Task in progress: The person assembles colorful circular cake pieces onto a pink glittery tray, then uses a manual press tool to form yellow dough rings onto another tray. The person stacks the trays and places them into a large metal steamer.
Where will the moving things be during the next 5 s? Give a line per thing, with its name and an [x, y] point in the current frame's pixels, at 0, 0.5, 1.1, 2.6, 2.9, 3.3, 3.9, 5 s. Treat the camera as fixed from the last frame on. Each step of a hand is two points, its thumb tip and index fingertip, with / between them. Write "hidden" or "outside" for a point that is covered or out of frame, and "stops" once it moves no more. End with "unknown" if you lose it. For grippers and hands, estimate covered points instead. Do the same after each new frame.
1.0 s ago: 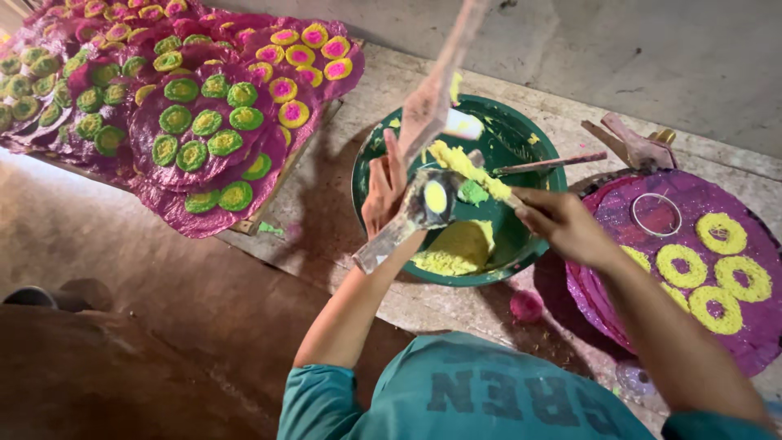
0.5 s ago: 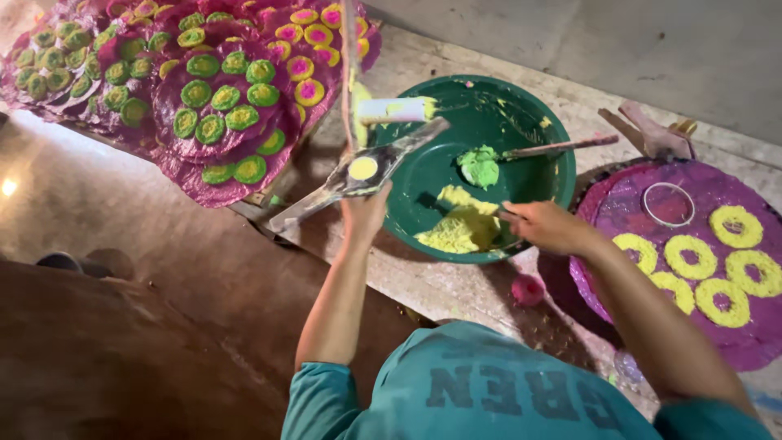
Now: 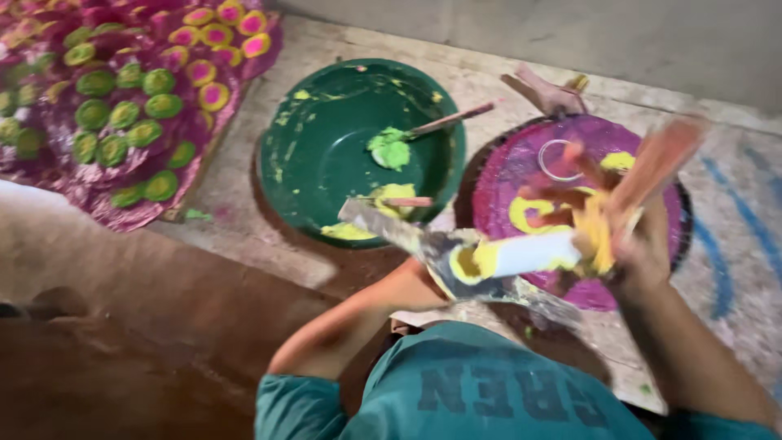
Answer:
wooden and brass dough press: [513, 259] [609, 280] [699, 274] [688, 278] [595, 276] [571, 258] [549, 238] [700, 268]
round pink tray with yellow dough rings: [580, 210] [580, 210] [556, 226] [573, 244] [582, 242] stops
thin white ring mold: [562, 160] [562, 160] [562, 160] [562, 160] [562, 160] hidden hidden [513, 256]
left hand: [480, 297]/[490, 259] [609, 309]/[624, 281] [485, 173]/[483, 165] [475, 253]/[457, 224] [503, 230]/[507, 199] [475, 183]/[514, 167] [460, 188]/[480, 179] [516, 286]/[508, 218]
right hand: [600, 260]/[578, 171] [647, 325]/[654, 252] [713, 362]/[676, 322] [695, 365]/[661, 315] [690, 333]/[617, 331] [639, 270]/[609, 305] [595, 261]/[596, 286] outside/[694, 301]

